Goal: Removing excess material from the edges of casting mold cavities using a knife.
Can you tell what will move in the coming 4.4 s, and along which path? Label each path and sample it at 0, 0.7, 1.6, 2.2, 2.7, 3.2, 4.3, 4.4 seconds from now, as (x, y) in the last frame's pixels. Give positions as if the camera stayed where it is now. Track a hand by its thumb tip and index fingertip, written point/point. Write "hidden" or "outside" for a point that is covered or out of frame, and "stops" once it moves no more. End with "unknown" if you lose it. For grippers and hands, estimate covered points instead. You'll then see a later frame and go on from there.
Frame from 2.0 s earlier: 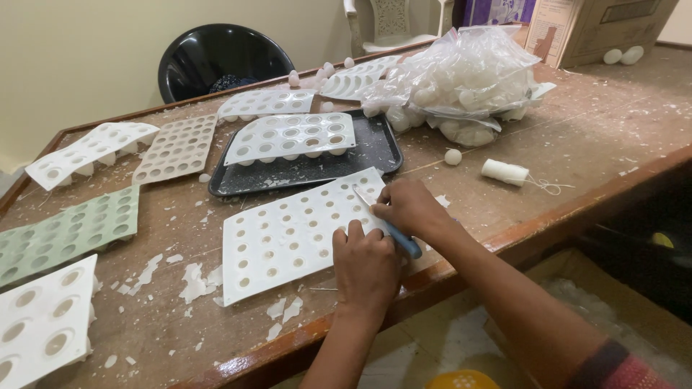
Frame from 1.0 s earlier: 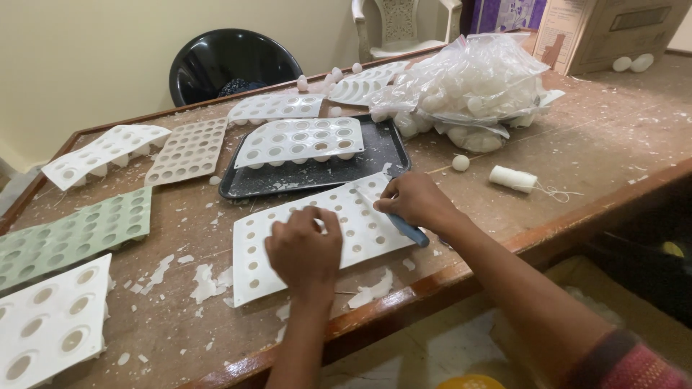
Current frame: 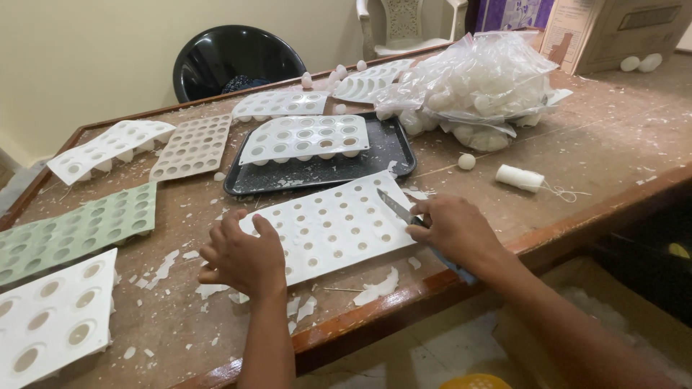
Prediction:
blue-handled knife: (425, 234) (425, 244) (422, 232) (404, 246) (406, 243) (407, 239) (398, 302) (399, 311)
left hand: (255, 222)/(239, 218) (289, 212)/(279, 207) (300, 212)/(292, 207) (300, 212)/(292, 207) (299, 212)/(290, 209) (288, 215)/(280, 212) (291, 212)/(287, 215) (312, 213)/(316, 222)
right hand: (408, 231)/(414, 212) (410, 235)/(416, 223) (404, 226)/(405, 221) (388, 233)/(394, 235) (391, 228)/(400, 233) (397, 223)/(407, 228) (393, 314)/(392, 298) (400, 322)/(397, 308)

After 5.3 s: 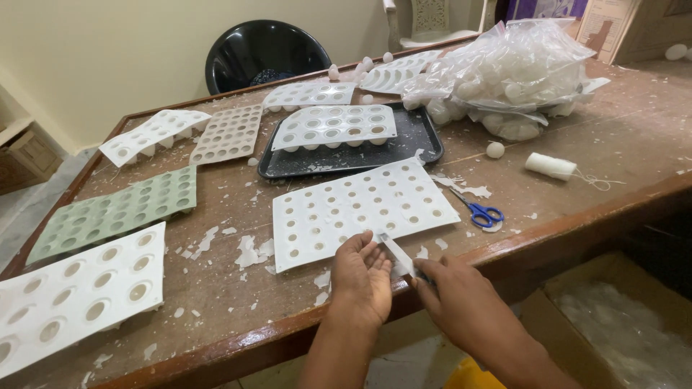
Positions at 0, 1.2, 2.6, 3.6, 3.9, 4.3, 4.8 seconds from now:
blue-handled knife: (419, 278) (394, 247) (393, 246) (396, 245) (398, 245) (393, 241) (378, 217)
left hand: (367, 232)/(374, 240) (362, 235)/(371, 239) (363, 221)/(361, 221) (355, 237)/(342, 232) (356, 236)/(345, 236) (351, 257)/(340, 259) (333, 228)/(325, 228)
right hand: (418, 284)/(418, 263) (388, 254)/(392, 233) (390, 257)/(391, 226) (388, 252)/(393, 228) (392, 245)/(396, 237) (383, 229)/(387, 233) (371, 206)/(376, 208)

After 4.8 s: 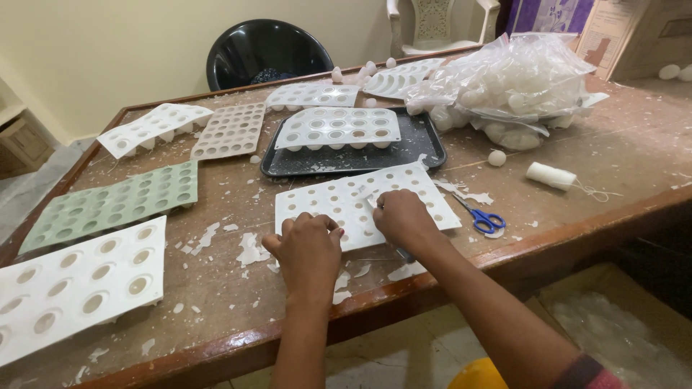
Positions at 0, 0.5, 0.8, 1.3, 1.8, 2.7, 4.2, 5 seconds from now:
blue-handled knife: (384, 221) (381, 212) (379, 214) (382, 204) (406, 190) (399, 194) (373, 203) (367, 210)
white silicone mold with small cavities: (364, 211) (362, 209) (364, 212) (361, 216) (348, 217) (365, 213) stops
left hand: (340, 231)/(331, 230) (349, 213)/(344, 207) (356, 196)/(352, 179) (348, 171)/(353, 174) (288, 173)/(287, 177) (328, 167)/(329, 169) (326, 185)/(321, 184) (325, 183)/(320, 184)
right hand: (377, 210)/(382, 212) (370, 204)/(377, 199) (373, 205)/(377, 201) (374, 199)/(379, 192) (399, 178)/(403, 171) (391, 188)/(396, 181) (364, 201)/(367, 191) (358, 208)/(361, 197)

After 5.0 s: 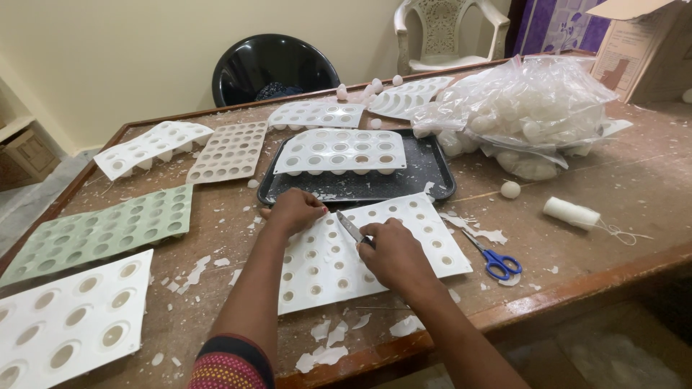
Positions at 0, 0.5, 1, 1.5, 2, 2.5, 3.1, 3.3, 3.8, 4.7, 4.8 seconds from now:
blue-handled knife: (370, 247) (376, 247) (391, 267) (381, 259) (374, 257) (380, 250) (384, 251) (384, 253) (401, 268) (420, 277) (423, 282)
left hand: (326, 211)/(322, 212) (305, 204)/(300, 206) (265, 222)/(258, 217) (327, 237)/(328, 240) (322, 234)/(325, 242) (316, 230)/(318, 236) (332, 236)/(325, 226) (333, 240)/(325, 230) (273, 238)/(267, 246) (313, 235)/(317, 237) (300, 227)/(300, 233)
right hand: (360, 246)/(364, 232) (364, 247)/(368, 234) (383, 267)/(381, 255) (372, 253)/(372, 246) (361, 253)/(362, 243) (369, 244)/(371, 232) (373, 247)/(373, 234) (372, 248)/(373, 235) (385, 264)/(387, 250) (408, 287)/(401, 263) (408, 290)/(399, 263)

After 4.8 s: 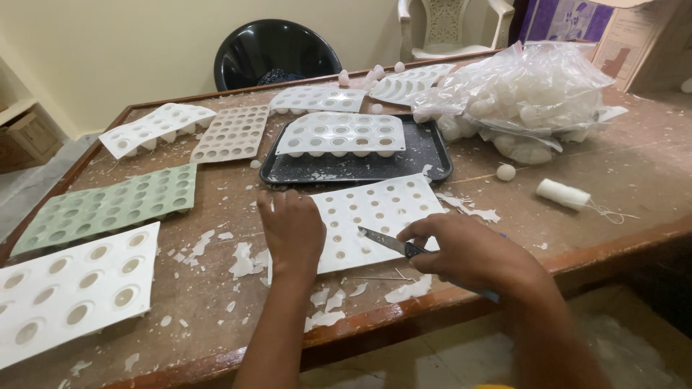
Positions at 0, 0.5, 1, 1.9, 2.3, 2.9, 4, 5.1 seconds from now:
blue-handled knife: (422, 257) (430, 265) (435, 274) (439, 284) (431, 281) (432, 281) (364, 268) (356, 311)
white silicone mold with small cavities: (361, 226) (358, 226) (355, 227) (355, 227) (355, 228) (354, 230) (347, 227) (346, 229)
left hand: (302, 208)/(303, 214) (338, 248)/(349, 248) (350, 252)/(365, 259) (336, 253)/(359, 246) (339, 251)/(357, 244) (332, 248)/(351, 247) (253, 242)/(257, 240) (265, 251)/(267, 244)
right hand: (408, 264)/(399, 240) (419, 271)/(413, 250) (425, 286)/(413, 256) (425, 292)/(417, 264) (417, 285)/(407, 260) (420, 285)/(416, 265) (359, 278)/(357, 253) (345, 312)/(341, 292)

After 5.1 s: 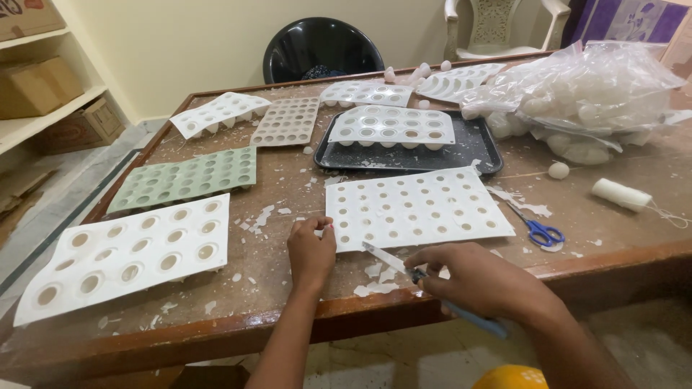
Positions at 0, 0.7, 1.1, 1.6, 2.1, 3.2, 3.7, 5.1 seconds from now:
blue-handled knife: (424, 283) (392, 297) (389, 283) (390, 278) (402, 270) (400, 236) (390, 233) (394, 220)
left hand: (328, 226)/(329, 221) (327, 229)/(329, 223) (327, 230)/(329, 224) (352, 230)/(354, 216) (353, 208)/(357, 207) (326, 201)/(332, 195) (333, 204)/(333, 204) (313, 197)/(312, 200)
right hand: (416, 282)/(407, 266) (382, 287)/(384, 273) (383, 277)/(386, 269) (384, 276)/(386, 256) (396, 269)/(398, 257) (393, 238)/(394, 225) (384, 231)/(384, 229) (387, 218)/(386, 216)

